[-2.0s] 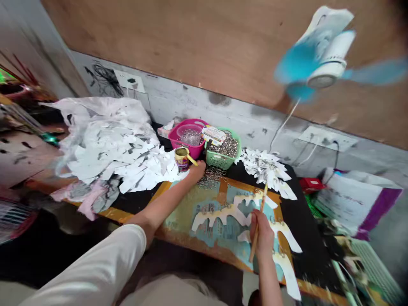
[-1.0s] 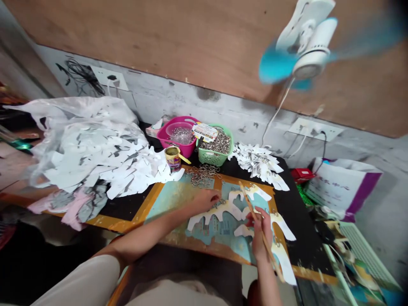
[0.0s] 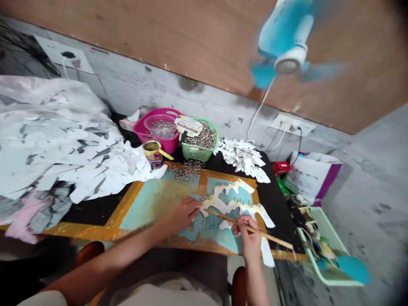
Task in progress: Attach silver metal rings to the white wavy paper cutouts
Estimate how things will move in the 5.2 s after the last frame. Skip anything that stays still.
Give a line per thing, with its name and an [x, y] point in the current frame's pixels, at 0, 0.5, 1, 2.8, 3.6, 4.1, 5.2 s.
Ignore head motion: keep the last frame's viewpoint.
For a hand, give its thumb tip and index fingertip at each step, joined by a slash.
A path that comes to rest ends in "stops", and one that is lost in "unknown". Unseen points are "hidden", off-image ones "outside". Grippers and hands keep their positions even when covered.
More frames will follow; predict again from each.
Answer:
long wooden glue brush: [247, 228] [246, 223] [249, 233] [217, 174] [235, 219] [249, 220] [285, 234]
left hand: [200, 207]/[203, 208] [206, 233]/[210, 222] [207, 232]/[210, 222] [168, 224]/[171, 222] [171, 229]/[176, 224] [170, 228]/[176, 223] unknown
right hand: [240, 219]/[238, 223] [236, 214]/[234, 213] [237, 223]/[237, 225] [217, 170]/[217, 173] [221, 215]/[219, 217] [237, 212]/[235, 213] [270, 216]/[269, 212]

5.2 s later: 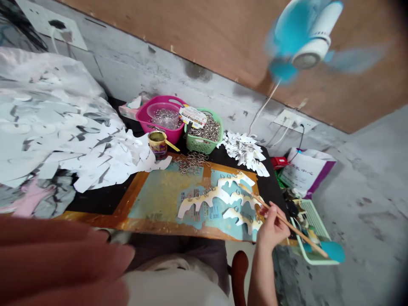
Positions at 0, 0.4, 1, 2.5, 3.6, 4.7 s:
long wooden glue brush: [287, 224] [252, 190] [174, 132] [204, 192] [183, 235] [231, 180]
right hand: [274, 208]/[272, 204] [246, 183]/[243, 180] [163, 131]/[165, 136] [197, 190]/[195, 187] [175, 227]/[167, 224] [219, 176]/[219, 176]

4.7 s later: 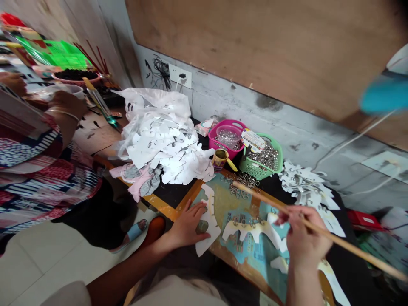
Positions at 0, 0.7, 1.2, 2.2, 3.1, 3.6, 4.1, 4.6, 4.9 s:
long wooden glue brush: [309, 224] [261, 158] [256, 206] [248, 212] [257, 218] [263, 221] [252, 216] [256, 215] [257, 213]
right hand: [291, 213]/[289, 213] [256, 155]/[254, 160] [257, 203]/[255, 205] [247, 206]/[248, 210] [254, 215]/[253, 221] [255, 218]/[256, 225] [250, 208]/[252, 221] stops

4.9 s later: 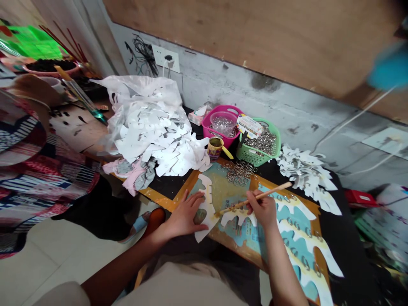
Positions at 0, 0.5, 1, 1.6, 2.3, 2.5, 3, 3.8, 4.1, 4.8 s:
long wooden glue brush: [253, 199] [249, 196] [252, 195] [248, 188] [273, 162] [243, 136] [253, 143] [243, 188] [244, 187] [245, 183]
left hand: [207, 229]/[206, 202] [207, 229]/[206, 202] [206, 229]/[207, 202] [207, 229]/[207, 200] [205, 230]/[207, 200] [205, 231]/[206, 201] [203, 230]/[205, 201] [200, 191]/[204, 181] [199, 188]/[204, 180] [200, 188]/[204, 180]
right hand: [247, 193]/[249, 206] [242, 191]/[244, 203] [243, 190]/[246, 203] [242, 182]/[242, 193] [261, 154]/[255, 157] [235, 130]/[233, 141] [254, 135]/[249, 146] [239, 186]/[236, 186] [240, 184]/[237, 186] [242, 180]/[238, 183]

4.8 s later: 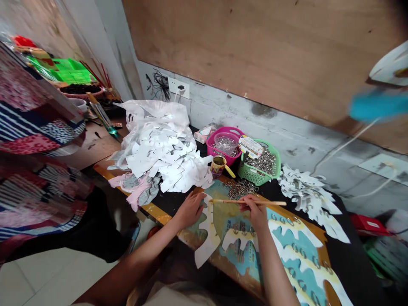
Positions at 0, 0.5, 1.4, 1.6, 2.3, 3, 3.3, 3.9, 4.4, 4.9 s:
long wooden glue brush: [247, 202] [247, 204] [249, 206] [249, 206] [250, 210] [252, 212] [251, 210] [254, 210] [250, 209] [242, 220]
right hand: [245, 200]/[241, 202] [245, 200]/[242, 205] [245, 201]/[243, 206] [245, 203]/[243, 208] [245, 206]/[242, 212] [245, 207]/[241, 214] [245, 204]/[240, 208] [246, 205]/[241, 206] [246, 204]/[241, 206] [236, 216]/[234, 213]

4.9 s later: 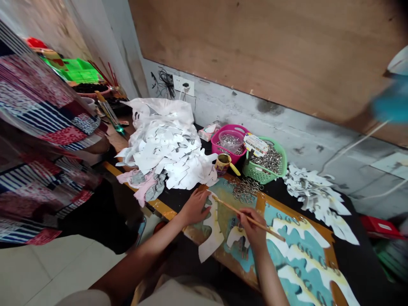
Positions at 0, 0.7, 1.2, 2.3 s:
long wooden glue brush: [247, 218] [250, 222] [248, 216] [258, 215]
right hand: [241, 214]/[239, 211] [244, 217]/[240, 217] [242, 211]/[240, 215] [251, 210]/[247, 215]

